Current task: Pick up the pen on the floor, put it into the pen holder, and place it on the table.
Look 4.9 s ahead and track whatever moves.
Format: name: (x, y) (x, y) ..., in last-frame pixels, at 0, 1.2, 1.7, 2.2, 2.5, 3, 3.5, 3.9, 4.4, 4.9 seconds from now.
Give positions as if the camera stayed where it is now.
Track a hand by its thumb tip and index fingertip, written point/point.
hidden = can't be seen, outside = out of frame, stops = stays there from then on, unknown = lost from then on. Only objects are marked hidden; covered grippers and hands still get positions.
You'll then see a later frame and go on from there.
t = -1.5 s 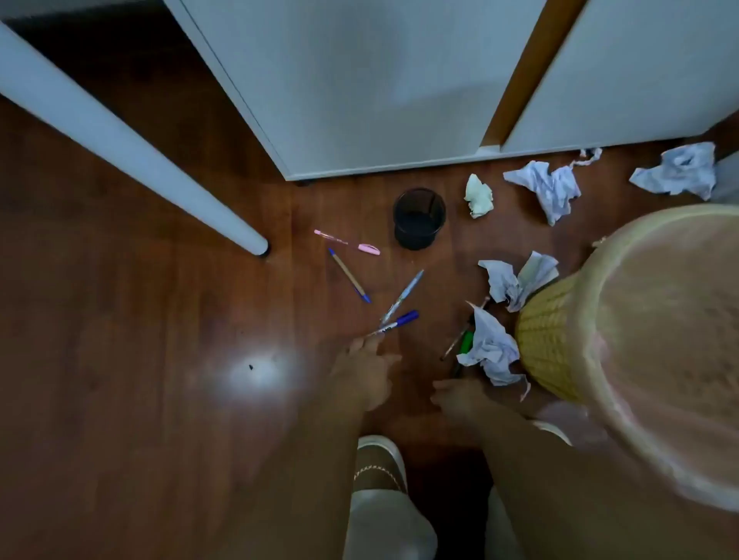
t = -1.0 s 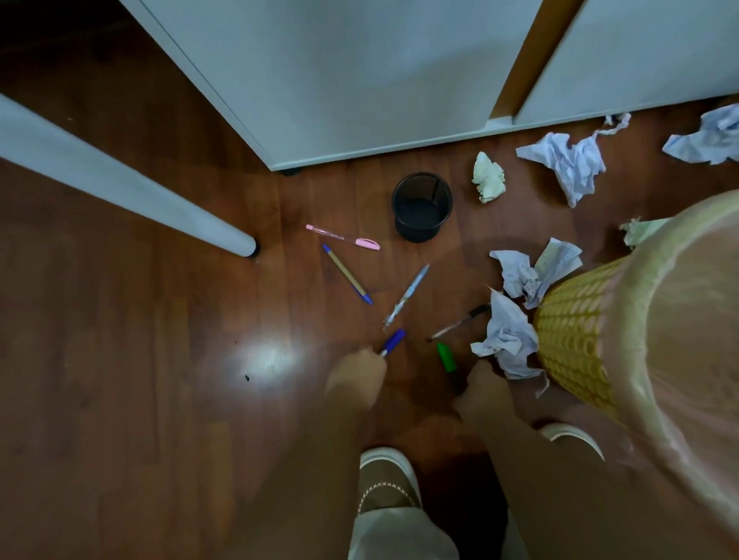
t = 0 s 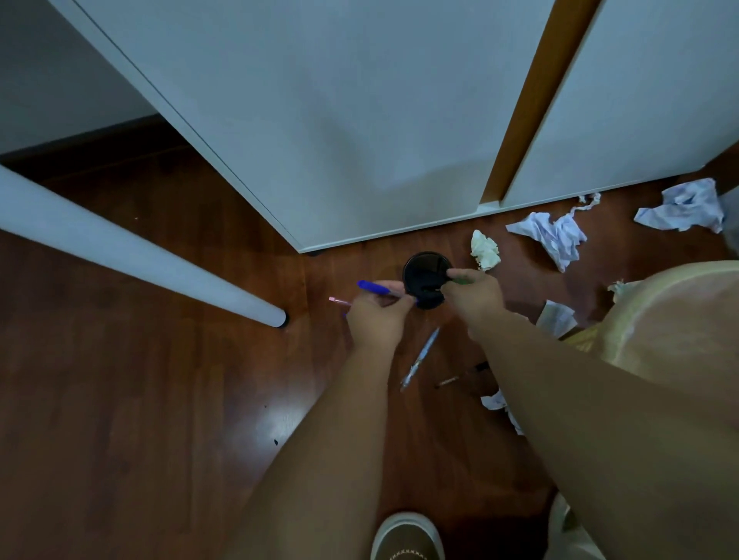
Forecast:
pen with dark blue cap: (385, 291) (428, 264) stops
light blue pen: (420, 358) (431, 354) (395, 275) (419, 284) stops
clear pen with black cap: (462, 374) (452, 308) (445, 281) (435, 292) (435, 292) (435, 292) (435, 292) hidden hidden hidden
pink pen: (341, 301) (341, 301) (341, 301) (341, 301) (363, 300) (376, 350) (398, 337) (400, 263) (406, 290) (406, 290)
tan pen with blue ends: (372, 341) (372, 341) (372, 341) (372, 341) (372, 341) (374, 365) (438, 320) (457, 265) (452, 261) (452, 261)
left hand: (410, 299)/(404, 290) (409, 365)/(413, 362) (392, 273)/(390, 263) (364, 313)/(371, 300) (367, 328)/(384, 310) (374, 362)/(375, 354) (405, 328)/(408, 321) (405, 255)/(393, 225) (390, 285)/(397, 258) (440, 308)/(415, 253)
right hand: (443, 288)/(444, 274) (456, 315)/(452, 309) (454, 297)/(449, 279) (468, 346)/(468, 341) (434, 364)/(429, 356) (408, 377)/(408, 365) (449, 307)/(441, 319) (467, 259)/(458, 260) (494, 345)/(486, 338) (505, 352)/(499, 348)

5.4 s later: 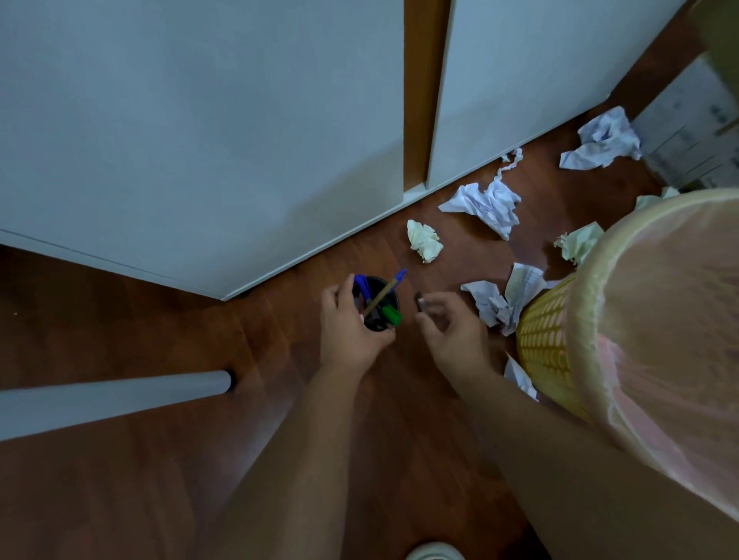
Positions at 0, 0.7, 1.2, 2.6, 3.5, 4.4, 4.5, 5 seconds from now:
black mesh pen holder: (375, 305) (366, 413) hidden hidden hidden hidden hidden hidden
left hand: (393, 331)/(352, 275) (407, 477)/(337, 283) unknown
right hand: (421, 316)/(421, 302) (412, 385)/(383, 332) unknown

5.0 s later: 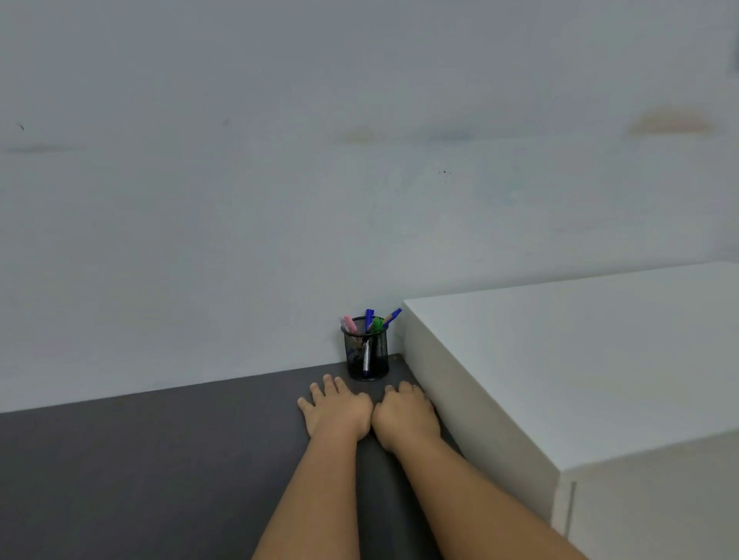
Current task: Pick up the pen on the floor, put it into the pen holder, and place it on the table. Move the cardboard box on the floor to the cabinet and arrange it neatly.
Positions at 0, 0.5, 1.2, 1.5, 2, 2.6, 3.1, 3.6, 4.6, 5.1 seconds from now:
left hand: (358, 391)/(334, 374) (391, 523)/(351, 479) unknown
right hand: (387, 400)/(394, 386) (416, 546)/(403, 500) outside unknown

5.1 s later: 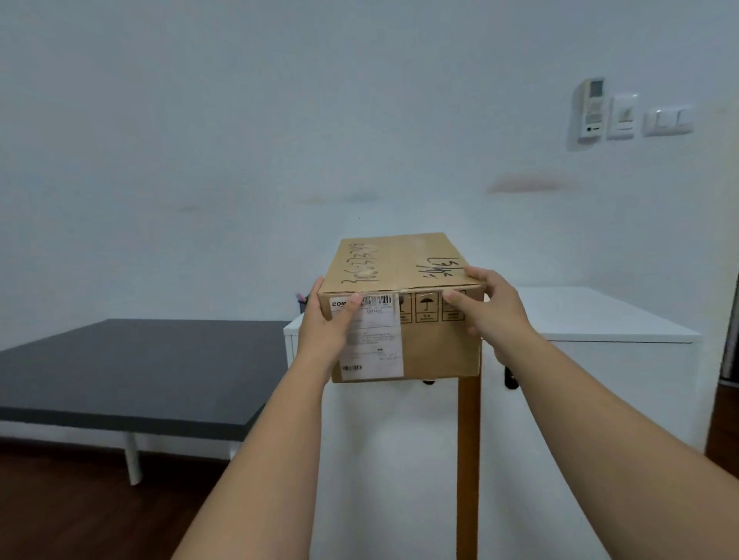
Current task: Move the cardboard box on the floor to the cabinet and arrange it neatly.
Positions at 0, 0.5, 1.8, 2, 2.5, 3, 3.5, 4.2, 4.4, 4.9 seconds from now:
cardboard box with clear tape and handwriting: (402, 309) (369, 294) (360, 279) stops
left hand: (362, 291)/(323, 274) (320, 257)/(310, 252) (335, 257)/(317, 236) (408, 271)/(397, 248) outside outside outside outside outside outside
right hand: (446, 288)/(464, 265) (391, 275)/(408, 248) (404, 275)/(436, 256) (472, 287)/(501, 274) outside outside outside unknown

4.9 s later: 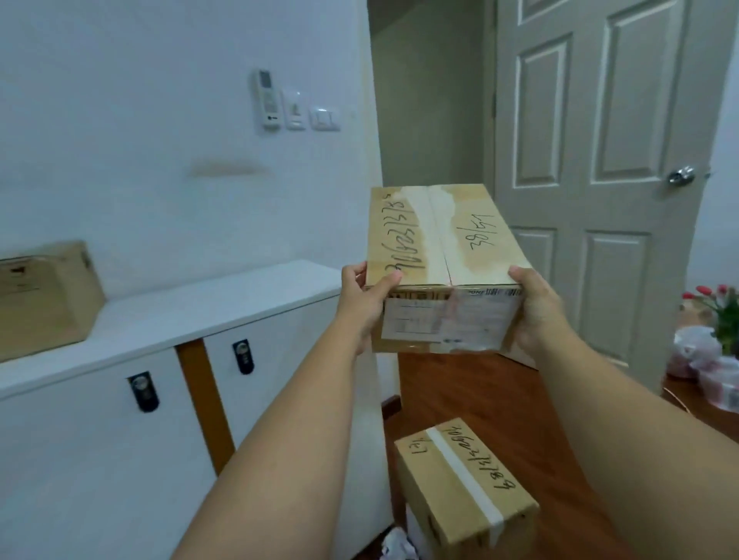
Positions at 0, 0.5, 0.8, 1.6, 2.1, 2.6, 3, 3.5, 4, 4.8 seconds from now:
cardboard box with torn tape, marked 38/51: (442, 268) (230, 289) (193, 296) (149, 280) (138, 277) stops
cardboard box with white tape stripe: (464, 487) (464, 487) (464, 487) (464, 487) (464, 487) (464, 487) (464, 487) (456, 468) (450, 343) (336, 258)
left hand: (397, 271)/(373, 267) (137, 271)/(117, 275) (86, 310)/(52, 277) (101, 318)/(70, 296) (144, 313)/(119, 302) (354, 344)/(332, 325) (424, 446)/(395, 443) (462, 495)/(433, 493) (447, 363)/(408, 350) (336, 255)/(268, 220)
right hand: (507, 273)/(505, 264) (256, 256)/(269, 263) (202, 279)/(227, 260) (199, 293)/(204, 283) (206, 288)/(213, 287) (396, 317)/(389, 314) (478, 437)/(485, 430) (490, 476)/(494, 475) (490, 357)/(489, 352) (368, 218)/(374, 210)

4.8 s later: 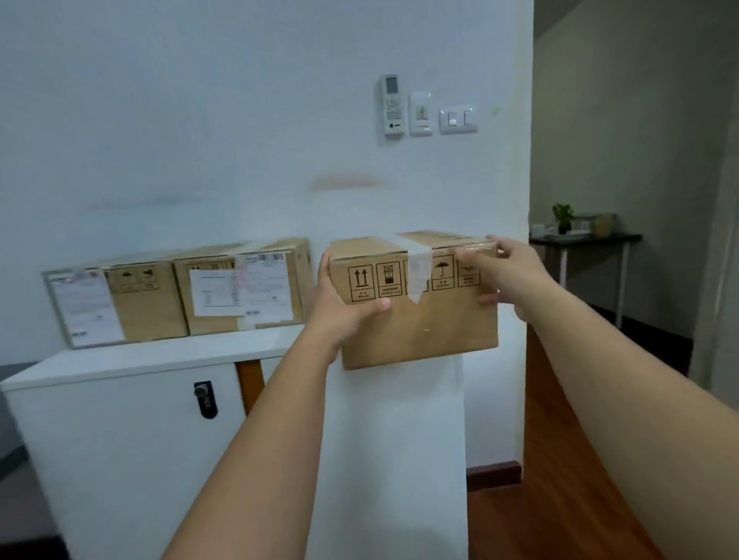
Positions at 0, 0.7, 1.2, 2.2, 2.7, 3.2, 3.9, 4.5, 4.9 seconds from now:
cardboard box with white tape stripe: (413, 300) (351, 276) (346, 284) stops
plain-topped cardboard box with shipping labels: outside outside outside outside outside outside (583, 440) outside outside
left hand: (400, 302)/(334, 247) (320, 314)/(313, 305) (328, 313)/(317, 297) outside outside outside (523, 404)/(495, 366) (60, 183)/(50, 126) outside
right hand: (459, 254)/(479, 240) (391, 297)/(399, 279) (385, 296)/(390, 291) outside outside outside (699, 469)/(686, 425) (230, 204)/(287, 130) (101, 179)/(134, 161)

